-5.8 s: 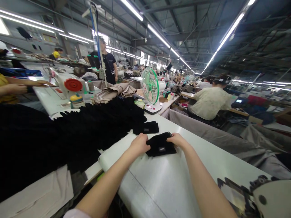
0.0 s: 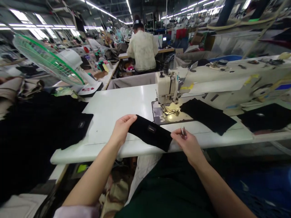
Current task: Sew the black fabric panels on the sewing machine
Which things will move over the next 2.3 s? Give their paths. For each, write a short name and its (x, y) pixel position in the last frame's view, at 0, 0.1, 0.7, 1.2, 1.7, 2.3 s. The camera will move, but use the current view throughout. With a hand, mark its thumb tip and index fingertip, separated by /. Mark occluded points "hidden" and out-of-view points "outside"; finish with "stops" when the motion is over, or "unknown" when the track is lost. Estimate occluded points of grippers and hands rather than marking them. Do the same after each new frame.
black fabric panel with label: (151, 133) (153, 135) (159, 133) (159, 132) (159, 129) (159, 129)
small metal thread snips: (183, 132) (182, 138) (181, 149) (179, 148) (174, 147) (173, 147)
left hand: (138, 117)/(137, 119) (144, 116)/(144, 118) (161, 112)/(160, 113) (159, 112)/(159, 114) (160, 110)/(158, 113) (160, 110)/(158, 113)
right hand: (171, 134)/(173, 137) (170, 141)/(173, 143) (173, 145)/(172, 145) (177, 146)/(172, 145) stops

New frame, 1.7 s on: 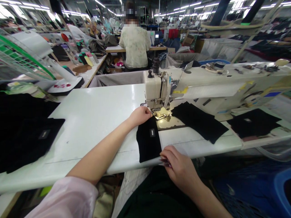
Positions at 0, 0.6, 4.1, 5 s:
black fabric panel with label: (149, 139) (148, 138) (144, 144) (147, 131)
left hand: (150, 115)/(148, 119) (150, 115)/(148, 118) (148, 191)/(153, 179) (152, 160)/(158, 152)

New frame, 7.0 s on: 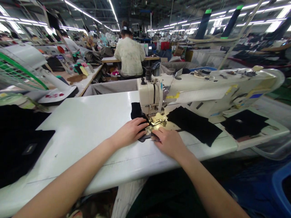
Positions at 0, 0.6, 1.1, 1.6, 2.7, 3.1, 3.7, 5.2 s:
black fabric panel with label: (138, 114) (137, 110) (136, 111) (122, 122) (93, 128) stops
black fabric panel with label: (195, 125) (195, 125) (192, 125) (192, 127) (156, 190) (152, 201) (152, 152) (145, 146)
small metal thread snips: (155, 139) (173, 138) (210, 128) (218, 129) (183, 163) (165, 157) (189, 142) (163, 171)
left hand: (147, 132)/(149, 125) (145, 127)/(149, 122) (144, 129)/(141, 116) (128, 142)/(127, 127) (168, 187)/(176, 180) (162, 195)/(164, 191) (132, 138)/(131, 138) (147, 121)/(144, 124)
right hand: (154, 138)/(153, 133) (170, 135)/(165, 132) (205, 126)/(209, 124) (210, 123)/(210, 121) (168, 161)/(166, 153) (154, 167)/(156, 162) (176, 142)/(178, 144) (164, 168)/(159, 168)

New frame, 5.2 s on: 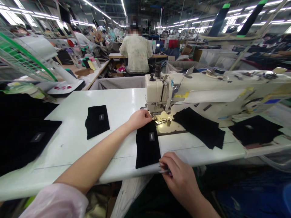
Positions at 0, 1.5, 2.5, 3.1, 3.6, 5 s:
black fabric panel with label: (147, 144) (149, 135) (146, 120) (143, 110) (143, 107) (116, 114)
black fabric panel with label: (199, 127) (199, 127) (199, 127) (199, 127) (195, 121) (156, 157)
small metal thread snips: (165, 170) (165, 173) (158, 140) (163, 139) (201, 129) hidden
left hand: (151, 119)/(147, 122) (153, 168)/(160, 161) (153, 143)/(157, 138) (151, 127)/(154, 125) (150, 123)/(154, 121) (165, 151)/(163, 148)
right hand: (166, 167)/(161, 167) (166, 166)/(159, 161) (160, 140)/(157, 138) (165, 140)/(160, 135) (195, 128)/(197, 124) unknown

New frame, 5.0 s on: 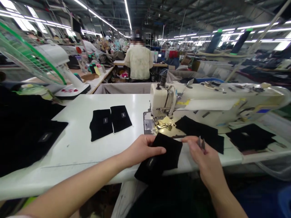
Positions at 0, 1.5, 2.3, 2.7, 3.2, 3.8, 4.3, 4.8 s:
black fabric panel with label: (159, 157) (152, 149) (151, 147) (151, 145) (151, 145) (151, 135) (150, 130) (149, 123)
small metal thread snips: hidden (175, 173) (167, 167) (165, 166) (165, 172) (166, 167) (164, 158) (162, 147)
left hand: (168, 151)/(166, 149) (152, 125)/(151, 127) (153, 123)/(151, 125) (153, 121)/(150, 124) (153, 128)/(152, 127) (155, 163)/(161, 157) (156, 156)/(160, 150) (155, 145)/(158, 141)

